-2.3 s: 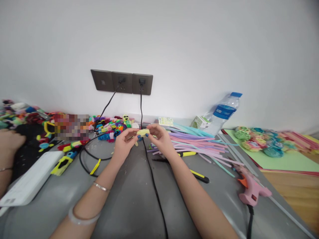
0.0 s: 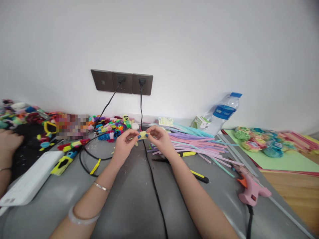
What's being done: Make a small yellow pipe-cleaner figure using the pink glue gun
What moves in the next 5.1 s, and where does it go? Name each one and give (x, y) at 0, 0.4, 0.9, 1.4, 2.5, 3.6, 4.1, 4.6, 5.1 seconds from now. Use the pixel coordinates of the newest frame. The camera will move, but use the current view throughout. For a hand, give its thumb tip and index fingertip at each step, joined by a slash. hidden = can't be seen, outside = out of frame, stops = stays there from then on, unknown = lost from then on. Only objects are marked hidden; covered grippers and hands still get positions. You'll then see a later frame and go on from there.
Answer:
pink glue gun: (251, 187) (251, 187) (251, 187) (251, 187) (251, 187) (209, 148) (167, 143) stops
right hand: (147, 135)/(148, 134) (147, 135)/(148, 133) (148, 132)/(150, 132) (146, 133)/(149, 133) (254, 189)/(265, 207) (200, 160)/(200, 170) (166, 156)/(158, 158) (163, 156)/(157, 158) (162, 156)/(159, 163)

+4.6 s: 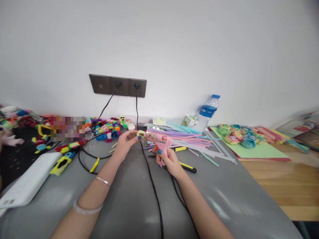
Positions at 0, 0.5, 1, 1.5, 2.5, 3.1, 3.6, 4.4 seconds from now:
left hand: (141, 137)/(139, 133) (141, 135)/(139, 132) (139, 135)/(137, 131) (137, 133)/(135, 130) (135, 132)/(133, 129) (136, 132)/(134, 129) (135, 132)/(132, 129) (139, 136)/(137, 131)
right hand: (158, 150)/(153, 153) (157, 150)/(155, 157) (157, 150)/(158, 162) (158, 149)/(160, 163) (160, 149)/(153, 149) (159, 150)/(156, 152) (160, 149)/(156, 150) (158, 151)/(155, 154)

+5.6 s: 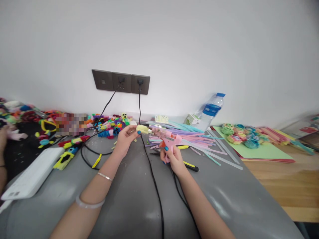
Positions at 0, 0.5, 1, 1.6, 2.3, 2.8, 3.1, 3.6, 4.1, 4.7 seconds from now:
yellow pipe-cleaner figure body: (142, 129) (143, 130) (143, 130) (141, 127) (140, 127) (136, 125) (130, 122) (130, 122) (130, 121) (136, 125)
pink glue gun: (168, 137) (165, 138) (165, 138) (167, 137) (245, 171) (235, 171) stops
short yellow pipe-cleaner piece: (135, 140) (135, 140) (135, 140) (135, 140) (135, 140) (135, 140) (135, 140) (135, 140) (134, 136) (152, 119)
left hand: (140, 131)/(138, 127) (143, 134)/(141, 130) (142, 133)/(140, 129) (138, 129)/(135, 126) (138, 129)/(135, 125) (134, 127)/(130, 124) (128, 124)/(126, 121) (127, 124)/(125, 121) (127, 123)/(125, 120) (134, 126)/(131, 124)
right hand: (165, 146)/(158, 148) (163, 148)/(159, 152) (162, 148)/(159, 152) (164, 146)/(159, 148) (247, 168)/(247, 177) (235, 166)/(232, 170) (237, 189)/(239, 189) (147, 146)/(143, 144) (138, 139)/(137, 140) (152, 123)/(152, 123)

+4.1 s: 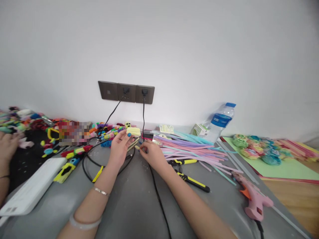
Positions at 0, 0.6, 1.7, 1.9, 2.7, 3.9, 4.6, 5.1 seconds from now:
yellow pipe-cleaner figure body: (134, 132) (140, 136) (141, 138) stops
short yellow pipe-cleaner piece: (138, 147) (156, 131) (157, 132) (155, 132) (156, 135) (150, 133) stops
left hand: (131, 134)/(128, 131) (137, 137)/(135, 134) (139, 138)/(137, 135) stops
right hand: (142, 149)/(140, 150) (156, 134)/(157, 134) (157, 132)/(157, 131) (156, 132)/(156, 132) (158, 131)/(158, 131) (153, 137)/(153, 136) stops

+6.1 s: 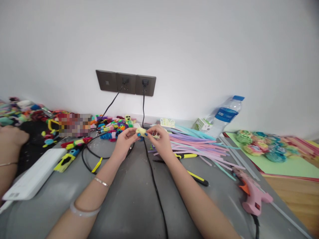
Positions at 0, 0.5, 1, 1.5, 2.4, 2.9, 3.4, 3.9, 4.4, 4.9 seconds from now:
right hand: (148, 133)/(147, 134) (147, 134)/(145, 135) (148, 134)/(145, 136) (154, 128)/(152, 127) (155, 127)/(154, 125) (145, 135)/(146, 129) (147, 134)/(148, 128) (147, 134)/(148, 130) (147, 135)/(148, 131) (147, 135)/(149, 132)

